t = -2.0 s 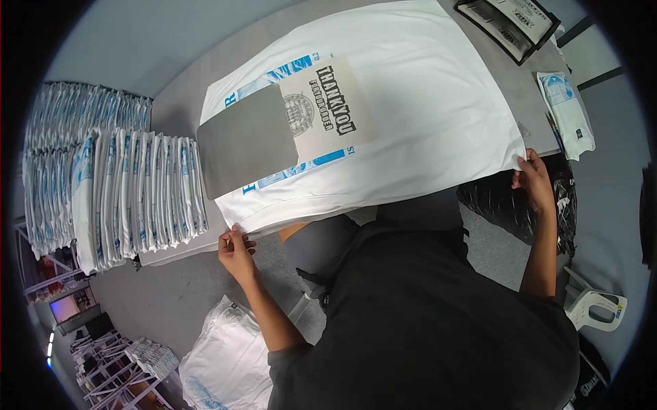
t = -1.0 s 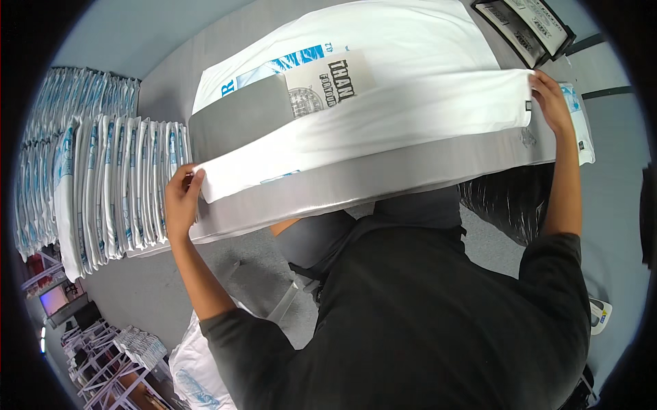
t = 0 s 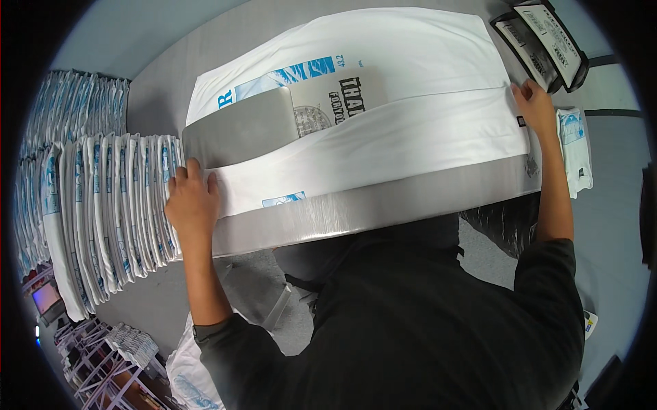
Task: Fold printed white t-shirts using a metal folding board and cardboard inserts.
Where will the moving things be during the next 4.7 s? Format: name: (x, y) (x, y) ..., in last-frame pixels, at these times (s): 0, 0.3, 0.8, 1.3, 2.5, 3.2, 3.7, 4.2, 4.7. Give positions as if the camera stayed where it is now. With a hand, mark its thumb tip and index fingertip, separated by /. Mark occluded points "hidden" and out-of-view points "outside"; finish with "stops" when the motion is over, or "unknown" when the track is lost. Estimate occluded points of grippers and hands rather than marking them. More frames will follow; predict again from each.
white t-shirt with blue print: (370, 125) (377, 115) (366, 120) (360, 128) (356, 130) (388, 119) (374, 150) (370, 151) (339, 150)
metal folding board: (241, 127) (241, 127) (241, 127) (241, 127) (241, 127) (241, 127) (254, 161) (247, 159) (247, 159)
left hand: (207, 173)/(194, 169) (209, 92)/(194, 84) (195, 101)/(190, 96) (189, 152)/(190, 149) (202, 157)/(199, 165) (369, 136)/(363, 102) (479, 222)/(477, 174) (476, 201)/(483, 170) (418, 181)/(422, 165)
right hand: (514, 87)/(525, 96) (475, 24)/(467, 10) (486, 25)/(484, 15) (527, 141)/(525, 126) (527, 143)/(525, 134) (476, 102)/(478, 75) (486, 107)/(460, 114) (487, 131)/(471, 134) (417, 102)/(422, 102)

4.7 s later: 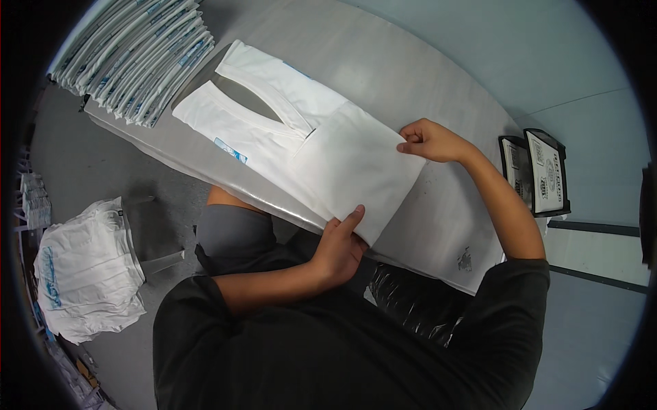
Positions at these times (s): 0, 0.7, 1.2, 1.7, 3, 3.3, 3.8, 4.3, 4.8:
white t-shirt with blue print: (313, 143) (300, 141) (299, 133) (298, 134) (272, 116) (271, 117) (269, 119) (269, 119) (268, 100)
left hand: (359, 205)/(370, 200) (346, 257)/(357, 237) (323, 219)/(337, 169) (304, 202)/(330, 164) (208, 106)/(209, 120) (200, 103)/(204, 115) (245, 114)/(241, 84) (202, 112)/(195, 115) (191, 88)/(193, 92)
right hand: (399, 149)/(403, 154) (338, 174)/(332, 124) (386, 126)/(354, 117) (374, 116)/(344, 114) (284, 50)/(296, 58) (282, 47)/(289, 53) (271, 54)/(275, 50) (284, 55)/(294, 52) (299, 30)/(303, 34)

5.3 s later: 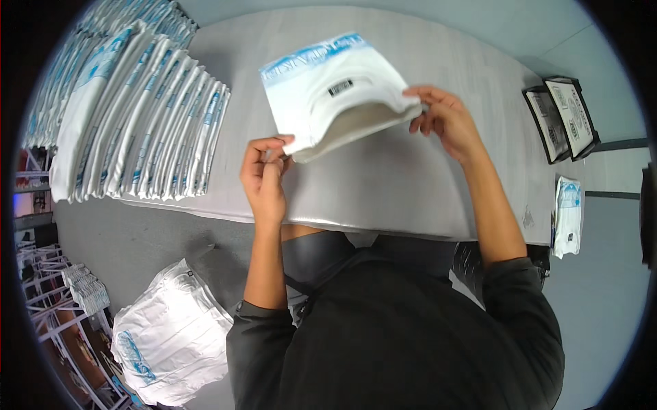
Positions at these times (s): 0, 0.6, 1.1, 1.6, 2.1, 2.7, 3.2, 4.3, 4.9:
white t-shirt with blue print: (334, 87) (347, 120) (352, 122) (366, 128) (362, 128) (368, 128) (369, 135) (234, 158) (106, 85)
metal folding board: (354, 125) (379, 170) (390, 168) (427, 159) (434, 183) (507, 222) (534, 213) hidden hidden
left hand: (277, 152)/(274, 144) (322, 182)/(313, 187) (333, 186)/(330, 193) (374, 187)/(354, 189) (412, 155)/(421, 126) (430, 160)/(445, 130) (319, 98)/(309, 83) (179, 242)/(150, 205) (68, 161)/(71, 158)
right hand: (428, 106)/(407, 91) (423, 142)/(421, 148) (429, 139)/(428, 136) (441, 170)/(435, 167) (452, 194)/(447, 194) (525, 265)/(522, 262) (456, 209)/(443, 205) (308, 38)/(319, 37) (131, 28)/(136, 23)

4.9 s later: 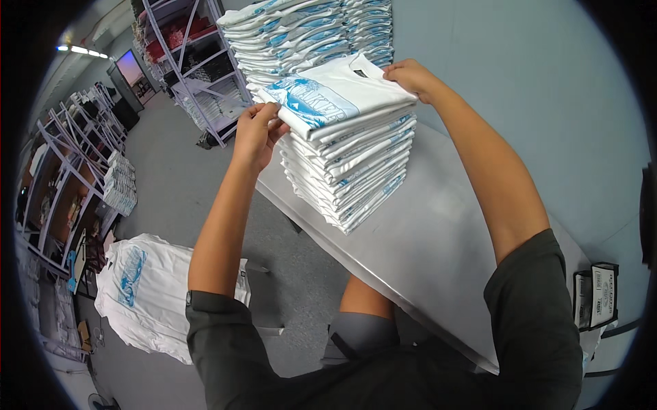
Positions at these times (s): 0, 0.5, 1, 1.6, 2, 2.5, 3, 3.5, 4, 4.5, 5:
white t-shirt with blue print: (339, 92) (332, 89) (324, 95) (351, 71) stops
white t-shirt with blue print: (152, 292) (152, 292) (152, 292) (173, 294) (174, 297) (172, 298) (171, 297) (160, 298) (283, 363) (280, 364) (227, 257)
left hand: (277, 104)/(271, 103) (274, 97)/(259, 98) (330, 98)/(302, 83) (238, 312)/(225, 312) (235, 308)/(231, 307) (239, 311)/(235, 311) (223, 306)/(217, 309) (194, 288)/(191, 280) outside (263, 295)/(251, 261) (39, 258)/(34, 239)
right hand: (382, 74)/(382, 72) (379, 70)/(378, 67) (335, 77)/(342, 66) (457, 227)/(454, 233) (441, 246)/(436, 250) (435, 271)/(433, 272) (437, 272)/(434, 274) (440, 273)/(438, 274) (364, 267)/(346, 267) (388, 264)/(355, 239) outside

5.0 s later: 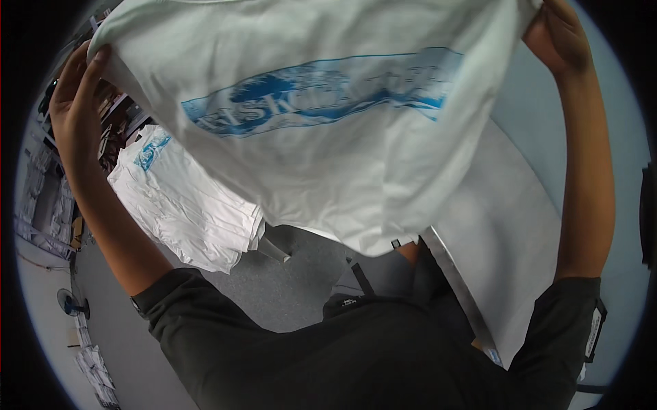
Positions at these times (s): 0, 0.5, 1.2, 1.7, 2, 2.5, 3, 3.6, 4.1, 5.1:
metal folding board: hidden hidden hidden hidden hidden hidden (552, 358) (552, 358) (552, 358) (549, 371)
white t-shirt with blue print: (323, 118) (304, 152) (296, 162) (349, 145) (493, 100) (593, 300) (620, 304) (533, 273) (530, 264) (566, 339)
left hand: (99, 58)/(100, 46) (142, 116)/(128, 120) (146, 174)/(143, 162) (144, 51)/(156, 38) unknown

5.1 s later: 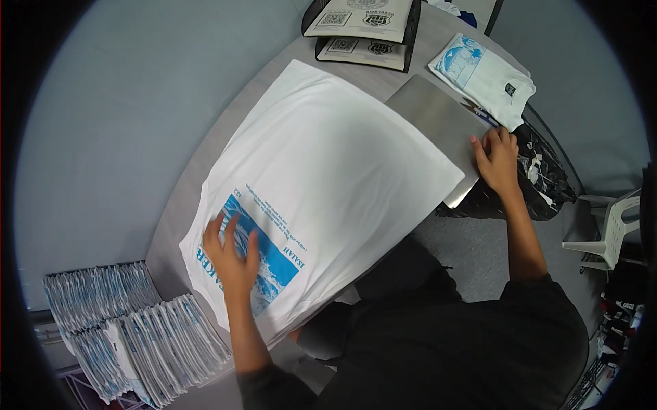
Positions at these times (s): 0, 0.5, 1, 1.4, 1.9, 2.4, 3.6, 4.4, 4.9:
metal folding board: (441, 128) (453, 126) (484, 110) (529, 94) (326, 133) (198, 300) (202, 314) (217, 297) (220, 289)
thank-you cardboard insert: (361, 12) (362, 9) (363, 7) (311, 75) (233, 263) (200, 306) (200, 306) (200, 306) (213, 286)
left hand: (254, 236)/(237, 219) (377, 51)/(378, 38) (356, 32)/(357, 29) (266, 159)/(267, 148) (231, 300)/(231, 298) (230, 321)/(225, 320) (234, 329)/(236, 330) (233, 330)/(232, 331) (230, 303)/(210, 293)
right hand: (471, 142)/(486, 148) (468, 166)/(465, 171) (519, 143)/(507, 144) (571, 157)/(564, 145) (465, 120)/(445, 109) (270, 198)/(269, 202) (238, 247)/(237, 234) (239, 233)/(227, 212) (260, 252)/(241, 233)

